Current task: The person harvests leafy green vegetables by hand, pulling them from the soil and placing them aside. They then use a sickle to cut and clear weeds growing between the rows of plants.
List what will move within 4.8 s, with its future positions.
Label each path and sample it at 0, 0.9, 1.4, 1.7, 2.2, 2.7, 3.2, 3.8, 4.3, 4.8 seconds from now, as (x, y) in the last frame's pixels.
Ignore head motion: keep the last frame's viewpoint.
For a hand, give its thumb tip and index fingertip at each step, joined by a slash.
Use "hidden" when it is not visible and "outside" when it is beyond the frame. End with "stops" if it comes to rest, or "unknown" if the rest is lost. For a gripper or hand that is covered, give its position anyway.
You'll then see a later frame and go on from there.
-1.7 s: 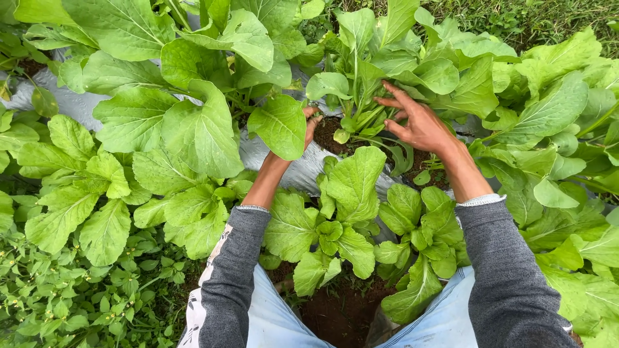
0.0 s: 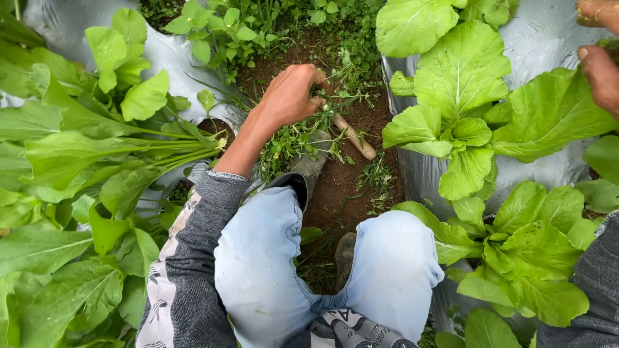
sickle with wooden handle: (340, 123) (340, 123) (323, 102) (335, 123) (389, 128) (396, 130) (391, 110) (394, 121) (389, 144) (388, 140)
pile of cut weeds: (295, 143) (285, 122) (278, 118) (287, 122) (290, 124) (290, 124) (290, 124) (290, 124) (290, 124) (294, 127)
left hand: (322, 103)/(327, 90) (311, 144)/(315, 139) (315, 152)/(313, 130) (304, 160)/(304, 141) (308, 162)/(305, 142) (311, 164)/(307, 140) (311, 167)/(306, 141) (311, 168)/(306, 140) (312, 182)/(311, 144) (315, 155)/(322, 151)
right hand: (582, 46)/(581, 7) (329, 116)/(329, 102) (339, 145)/(352, 132) (336, 165)/(349, 158) (378, 170)/(385, 166) (383, 172)/(388, 168) (375, 152)/(381, 149) (378, 162)/(382, 159) (378, 186)/(380, 185) (376, 182)/(380, 180)

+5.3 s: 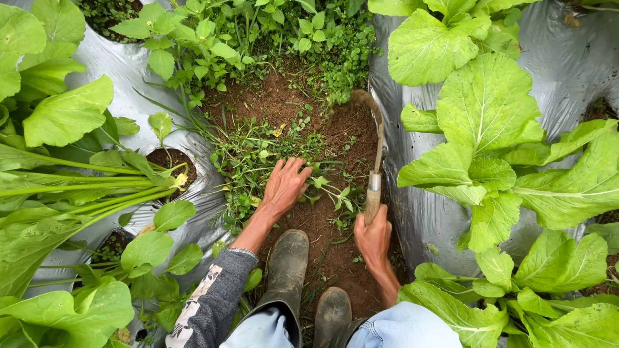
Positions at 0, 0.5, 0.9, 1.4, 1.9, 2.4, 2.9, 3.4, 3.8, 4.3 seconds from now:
sickle with wooden handle: (376, 172) (367, 147) (374, 156) (372, 134) (360, 143) (353, 148) (351, 148) (358, 161) (381, 148) (366, 165)
left hand: (301, 187)/(307, 174) (300, 198)/(299, 180) (299, 203)/(298, 183) (297, 203)/(297, 183) (293, 205)/(296, 185) (293, 204)/(297, 184) (292, 204)/(296, 184) (288, 184)/(295, 178) (293, 195)/(295, 179) (285, 189)/(294, 178)
right hand: (364, 217)/(367, 212) (356, 190)/(362, 183) (362, 201)/(371, 197) (362, 177)/(369, 170) (350, 187)/(356, 180) (350, 192)/(355, 183) (352, 192)/(357, 183) (356, 202)/(362, 196) (367, 189)/(375, 185) (350, 207)/(354, 202)

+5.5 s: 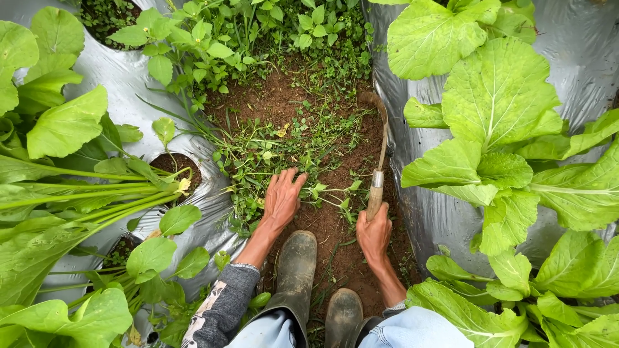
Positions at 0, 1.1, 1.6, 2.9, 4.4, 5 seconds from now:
sickle with wooden handle: (379, 172) (351, 164) (340, 171) (331, 158) (359, 173) (350, 178)
left hand: (295, 201)/(304, 180) (305, 172)/(319, 164) (281, 165)/(286, 160) (264, 192)/(280, 168) stops
right hand: (368, 213)/(371, 209) (350, 189)/(335, 203) (336, 200)/(327, 215) (334, 190)/(329, 201) (350, 203)/(340, 216) (346, 207)/(336, 222)

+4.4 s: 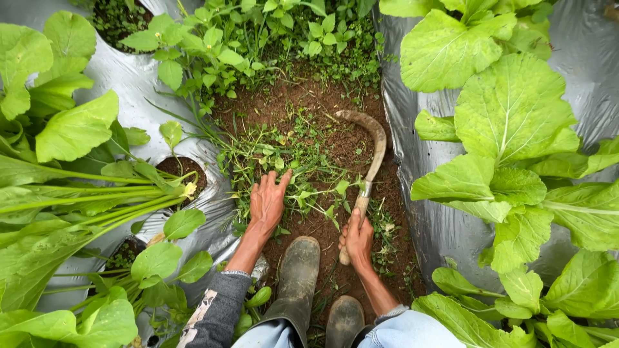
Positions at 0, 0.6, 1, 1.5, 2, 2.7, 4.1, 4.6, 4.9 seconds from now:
sickle with wooden handle: (368, 182) (358, 186) (352, 173) (332, 167) (349, 137) (334, 201) (383, 141) (366, 139) (355, 136)
pile of cut weeds: (285, 166) (285, 169) (284, 175) (279, 166) (276, 168) (280, 180) (286, 146) stops
left hand: (275, 192)/(289, 175) (275, 194)/(290, 176) (275, 198)/(291, 178) (272, 200)/(289, 180) (269, 201)/(285, 183) (280, 173)/(287, 145) (276, 157)/(284, 127) (295, 185)/(294, 134) (304, 190)/(297, 143)
right hand: (358, 212)/(347, 224) (353, 215)/(343, 230) (348, 198)/(338, 211) (335, 198)/(331, 211) (344, 165)/(334, 177) (342, 227)/(342, 245) (367, 171)/(364, 172) (357, 161)/(346, 171) (355, 152)/(339, 170)

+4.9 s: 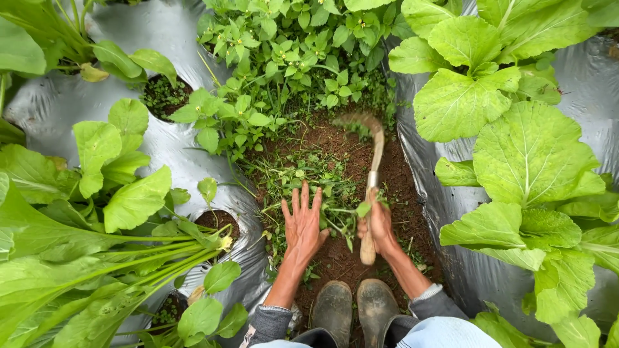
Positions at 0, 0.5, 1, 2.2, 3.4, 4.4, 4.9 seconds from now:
sickle with wooden handle: (373, 177) (350, 185) (361, 143) (351, 186) (330, 176) (322, 147) (343, 156)
pile of cut weeds: (309, 191) (306, 195) (306, 194) (308, 196) (307, 209) (300, 205) (300, 205)
left hand: (329, 233)/(319, 189) (318, 243)/(312, 203) (316, 235)/(310, 211) (314, 237)/(310, 216) (292, 245)/(295, 227) (290, 260)/(285, 238) (290, 259)/(284, 236)
right hand: (375, 193)/(361, 210) (356, 199)/(347, 220) (357, 160)/(346, 174) (362, 201)/(354, 215) (342, 192)/(340, 211) (330, 169)/(323, 187) (351, 182)/(346, 199)

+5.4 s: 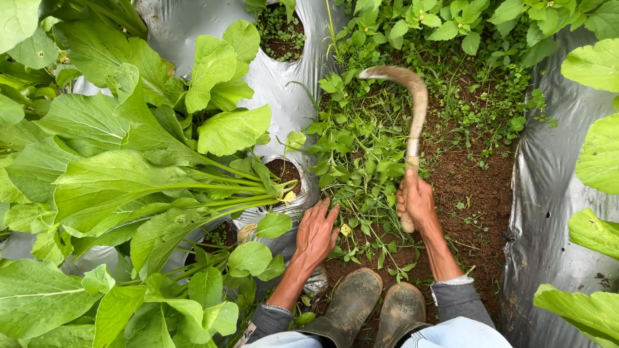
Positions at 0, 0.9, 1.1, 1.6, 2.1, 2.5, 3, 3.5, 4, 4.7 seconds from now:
sickle with wooden handle: (413, 145) (398, 162) (388, 169) (392, 172) (408, 160) (398, 180) (422, 196) (453, 168) (418, 176) (420, 218)
pile of cut weeds: (363, 184) (366, 178) (363, 182) (364, 182) (364, 177) (361, 188) (372, 186) (371, 184) (370, 186) (372, 215)
left hand: (336, 232)/(337, 208) (339, 233)/(339, 209) (338, 233)/(338, 210) (339, 234)/(340, 210) (341, 232)/(341, 209) (350, 212)/(332, 189) (362, 207)/(369, 202) (374, 229)/(373, 228) (362, 220)/(364, 220) (367, 230)/(374, 203)
right hand: (410, 172)/(399, 188) (402, 194)/(403, 206) (399, 200)/(405, 213) (401, 202)/(404, 213) (410, 190)/(408, 204) (403, 211)/(404, 228) (427, 227)/(423, 245) (447, 197)/(430, 212) (424, 200)/(416, 221) (427, 243)/(422, 260)

